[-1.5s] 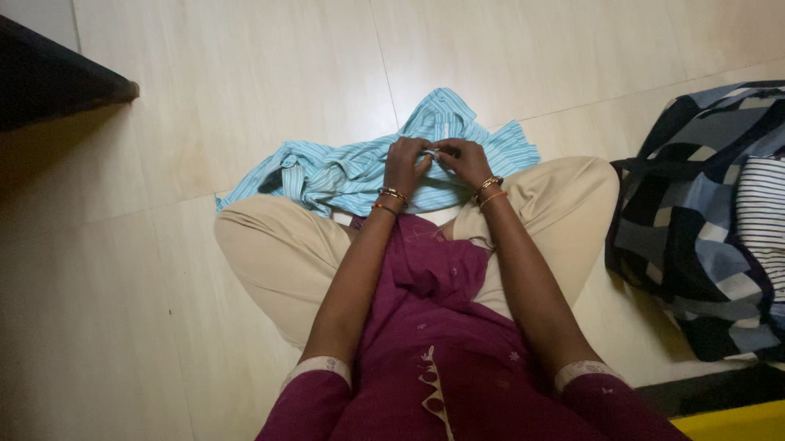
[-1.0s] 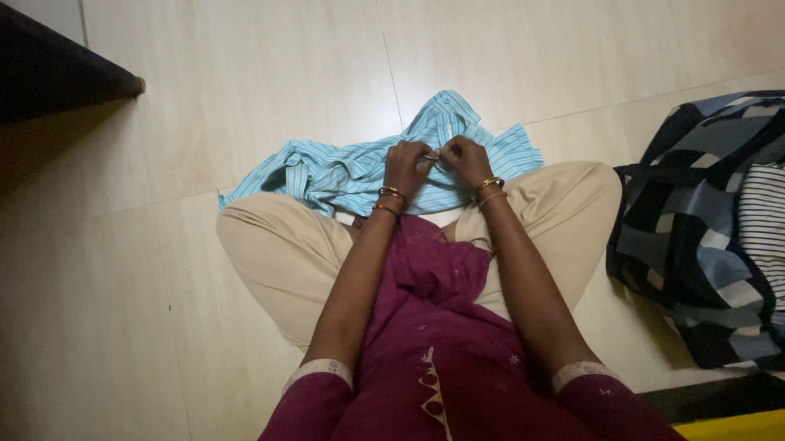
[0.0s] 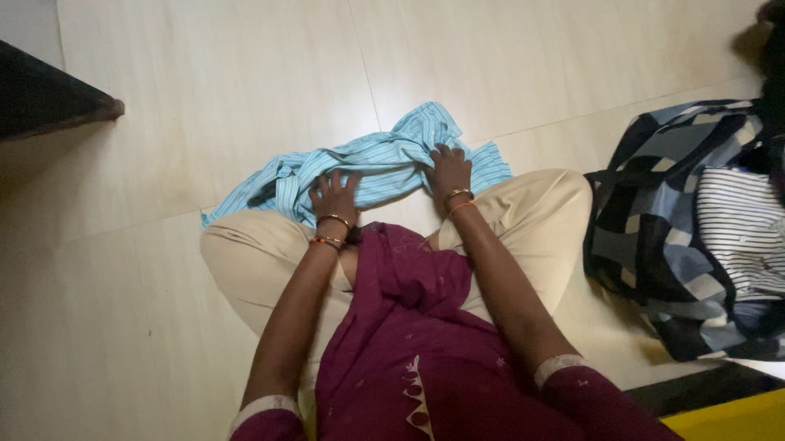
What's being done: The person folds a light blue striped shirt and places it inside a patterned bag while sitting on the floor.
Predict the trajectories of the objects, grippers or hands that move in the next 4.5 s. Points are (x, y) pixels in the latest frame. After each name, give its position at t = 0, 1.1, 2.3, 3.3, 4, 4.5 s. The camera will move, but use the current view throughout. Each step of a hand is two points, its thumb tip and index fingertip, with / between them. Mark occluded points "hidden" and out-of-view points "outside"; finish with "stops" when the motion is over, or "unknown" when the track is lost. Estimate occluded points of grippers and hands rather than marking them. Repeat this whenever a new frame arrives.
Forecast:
light blue striped shirt: (370, 168) (369, 145) (355, 125) (374, 131) (396, 137) (397, 106)
left hand: (352, 203)/(357, 175) (302, 108)/(289, 101) (351, 167)/(340, 152) (316, 160)/(299, 154) (248, 146)/(256, 137) (297, 122)/(269, 104)
right hand: (426, 171)/(431, 154) (455, 132)/(463, 122) (384, 174)/(384, 165) (459, 132)/(466, 94) (584, 100)/(586, 96) (514, 112)/(533, 91)

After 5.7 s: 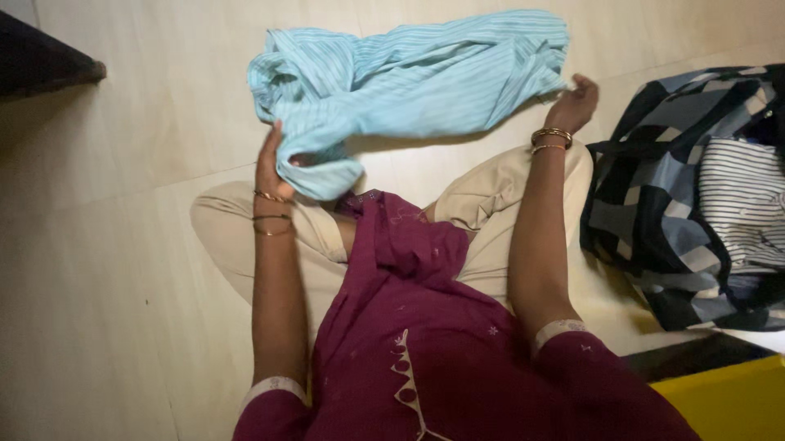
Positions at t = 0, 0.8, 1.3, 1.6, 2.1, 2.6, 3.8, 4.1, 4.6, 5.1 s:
light blue striped shirt: (405, 88) (403, 97) (401, 100) (399, 101) (396, 93) (394, 102) (378, 111) (327, 143) (386, 144) (407, 79)
left hand: (279, 126)/(289, 118) (290, 143)/(297, 138) (278, 145)/(286, 136) (288, 143)/(295, 136) (261, 140)/(262, 130) (278, 145)/(283, 138) (178, 165)/(185, 149) (149, 226)/(164, 215) (135, 66)/(160, 71) (222, 219)/(234, 206)
right hand: (568, 91)/(575, 78) (564, 111)/(565, 110) (547, 80)/(549, 86) (530, 95)/(543, 67) (571, 81)/(573, 75) (524, 110)/(545, 101) (715, 29)/(710, 31) (779, 37)/(770, 39) outside unknown

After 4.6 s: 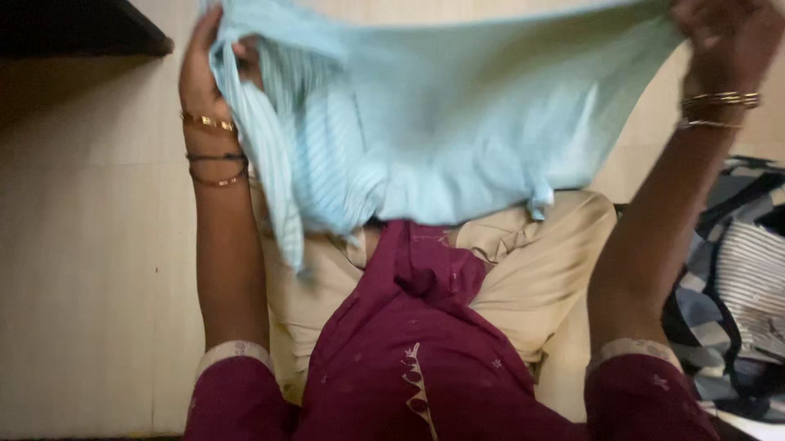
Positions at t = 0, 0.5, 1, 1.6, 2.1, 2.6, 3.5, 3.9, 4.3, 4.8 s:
light blue striped shirt: (423, 123) (454, 66) (437, 110) (433, 102) (434, 101) (436, 98) (443, 95) (436, 96) (442, 95) (423, 105)
left hand: (214, 4)/(235, 14) (257, 162)/(269, 154) (326, 239)/(323, 214) (371, 114)/(356, 97) (392, 165)/(385, 128) (328, 96)/(304, 89) (298, 105)/(296, 101) (324, 94)/(309, 86) (326, 97)/(308, 95) (299, 102)/(292, 108)

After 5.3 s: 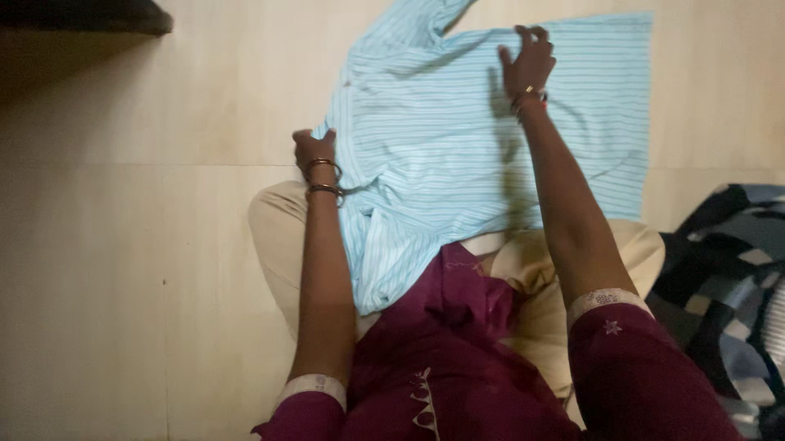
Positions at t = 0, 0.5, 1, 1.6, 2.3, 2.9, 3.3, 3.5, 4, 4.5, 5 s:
light blue striped shirt: (472, 137) (469, 155) (469, 141) (465, 148) (465, 156) (472, 158) (477, 142) (478, 126) (480, 125) (482, 128) (491, 128)
left hand: (330, 131)/(311, 136) (351, 109)/(343, 90) (414, 114)/(401, 82) (411, 116)/(397, 85) (381, 85)/(379, 61) (350, 75)/(340, 58) (353, 23)/(343, 19) (372, 35)/outside (427, 136)/(417, 106) (431, 140)/(418, 109) (457, 177)/(457, 134)
right hand: (501, 56)/(517, 34) (492, 156)/(513, 132) (510, 54)/(511, 34) (512, 40)/(530, 15) (625, 98)/(639, 75) (640, 82)/(646, 80) (652, 56)/(654, 64) (641, 50)/(660, 39) (433, 148)/(437, 119) (613, 130)/(637, 116) (467, 192)/(475, 147)

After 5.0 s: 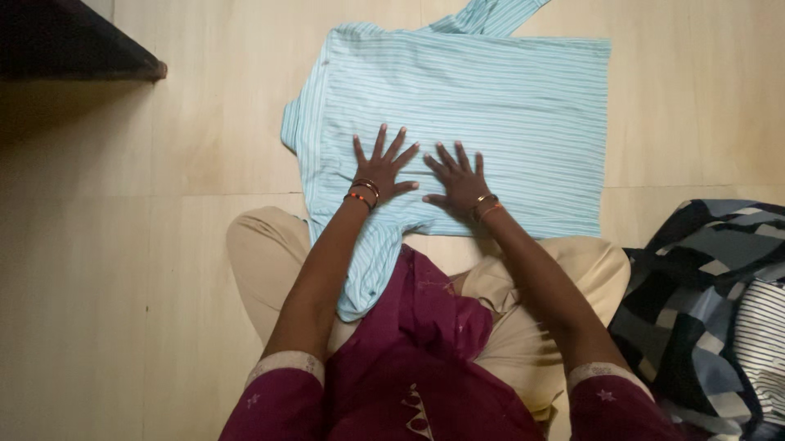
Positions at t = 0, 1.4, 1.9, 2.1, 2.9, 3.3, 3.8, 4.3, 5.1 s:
light blue striped shirt: (448, 135) (449, 145) (447, 145) (445, 145) (448, 137) (451, 129) (453, 124) (448, 119) (440, 125)
left hand: (417, 185)/(414, 143) (424, 229)/(422, 183) (416, 248)/(422, 182) (416, 247)/(421, 180) (418, 175)/(411, 147) (419, 170)/(409, 142) (406, 137)/(388, 105) (395, 107)/(384, 80) (410, 105)/(407, 70)
right hand: (430, 199)/(434, 154) (528, 217)/(552, 166) (470, 236)/(467, 177) (534, 218)/(549, 153) (430, 162)/(439, 135) (555, 131)/(580, 117) (417, 138)/(420, 111) (515, 96)/(534, 74) (552, 121)/(589, 99)

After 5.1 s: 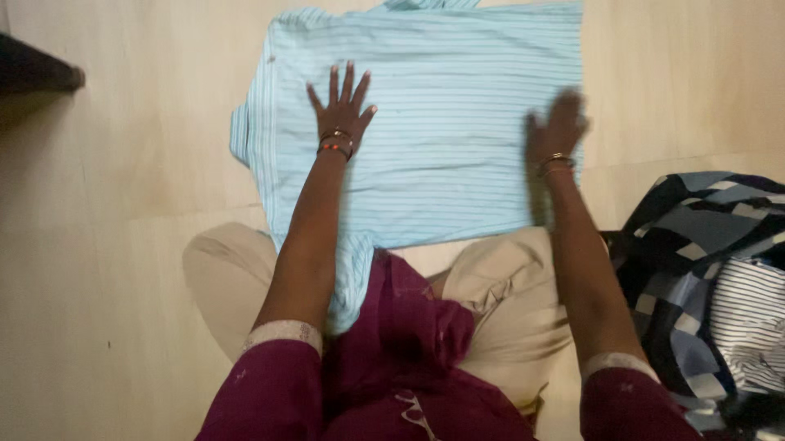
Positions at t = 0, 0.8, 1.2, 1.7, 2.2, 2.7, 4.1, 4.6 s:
light blue striped shirt: (411, 129) (433, 162) (423, 166) (431, 155) (425, 119) (427, 117) (418, 112) (419, 108)
left hand: (378, 109)/(371, 72) (339, 242)/(307, 252) (380, 333)/(349, 296) (298, 245)/(289, 235) (252, 61)/(254, 60) (317, 167)/(281, 155) (387, 173)/(385, 144) (363, 150)/(360, 131)
right hand: (527, 116)/(562, 91) (563, 213)/(615, 201) (561, 230)/(574, 227) (579, 191)/(592, 194) (584, 117)/(595, 109) (559, 160)/(597, 162) (461, 138)/(476, 114) (512, 116)/(545, 96)

